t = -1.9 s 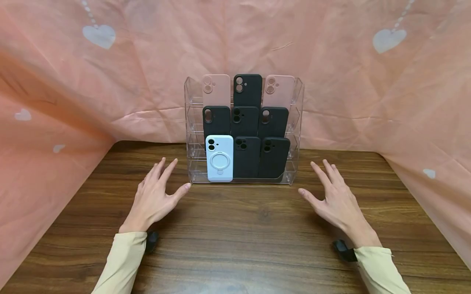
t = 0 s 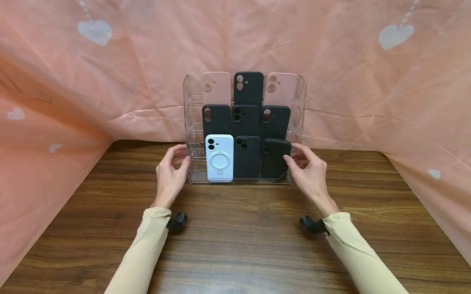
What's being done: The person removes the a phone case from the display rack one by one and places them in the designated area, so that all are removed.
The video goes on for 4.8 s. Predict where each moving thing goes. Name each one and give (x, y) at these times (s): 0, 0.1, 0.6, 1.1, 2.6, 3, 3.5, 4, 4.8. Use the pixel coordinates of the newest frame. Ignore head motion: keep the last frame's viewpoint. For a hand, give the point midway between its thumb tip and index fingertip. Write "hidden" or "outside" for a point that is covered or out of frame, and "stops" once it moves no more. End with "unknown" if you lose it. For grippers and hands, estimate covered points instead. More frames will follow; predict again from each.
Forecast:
black phone case: (276, 158) (277, 159) (281, 153) (278, 159) (237, 198) (233, 204) (229, 211) (219, 210) (215, 210)
right hand: (292, 151) (293, 151) (298, 147) (299, 148) (253, 178) (247, 185) (241, 196) (232, 196) (230, 198)

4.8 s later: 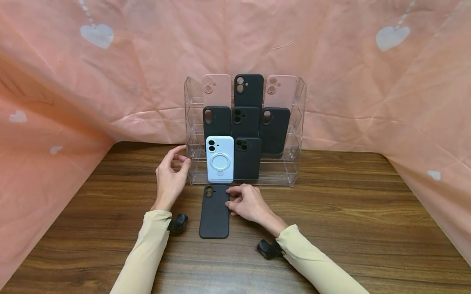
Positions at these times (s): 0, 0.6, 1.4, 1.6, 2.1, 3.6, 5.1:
black phone case with square camera cutout: (247, 158) (247, 158) (247, 158) (247, 158) (247, 159) (254, 153) (257, 187)
right hand: (230, 198) (245, 181) (267, 152) (267, 148) (262, 145) (274, 142) (276, 169)

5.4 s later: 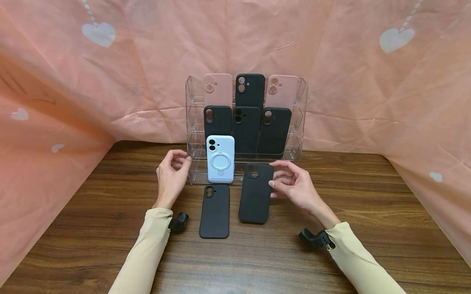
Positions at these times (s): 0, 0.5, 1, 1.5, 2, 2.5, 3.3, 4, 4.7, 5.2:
black phone case with square camera cutout: (256, 193) (252, 198) (249, 201) (247, 204) (245, 209) stops
right hand: (274, 175) (269, 180) (263, 186) (259, 193) (257, 197) (256, 198) (256, 198) (256, 183) (252, 164) (247, 156)

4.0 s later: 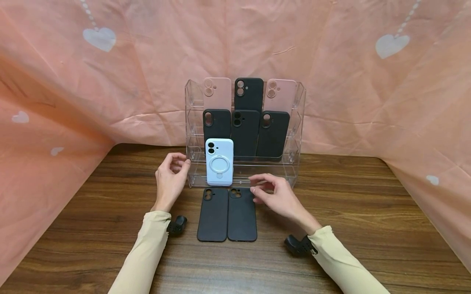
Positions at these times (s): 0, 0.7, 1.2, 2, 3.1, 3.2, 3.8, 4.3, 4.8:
light blue phone case with ring stand: (219, 162) (219, 162) (219, 162) (219, 162) (218, 165) (218, 165) (226, 159) (231, 160) (238, 165)
right hand: (254, 185) (250, 167) (246, 158) (238, 156) (235, 158) (236, 159) (243, 153) (249, 151) (256, 155)

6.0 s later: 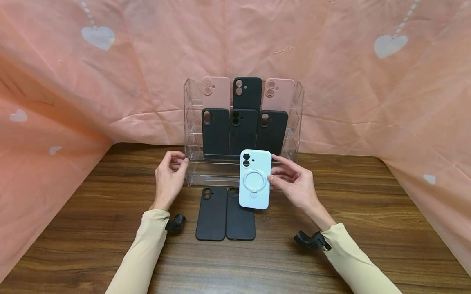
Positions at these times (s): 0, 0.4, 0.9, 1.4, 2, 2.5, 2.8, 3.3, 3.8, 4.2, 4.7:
light blue phone case with ring stand: (255, 180) (262, 186) (272, 195) (277, 203) (273, 207) (270, 211) stops
right hand: (274, 167) (281, 172) (290, 181) (295, 188) (287, 197) (284, 205) (282, 207) (281, 209) (283, 210) (283, 209) (290, 187)

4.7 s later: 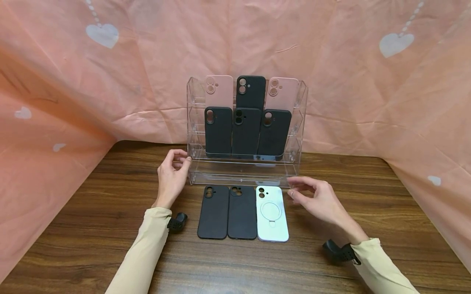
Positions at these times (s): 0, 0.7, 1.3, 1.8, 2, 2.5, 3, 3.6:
black phone case: (274, 132) (274, 132) (274, 132) (274, 132) (274, 132) (275, 133) (276, 126) (282, 122)
right hand: (292, 187) (298, 148) (295, 132) (291, 126) (291, 125) (292, 128) (295, 121) (302, 117)

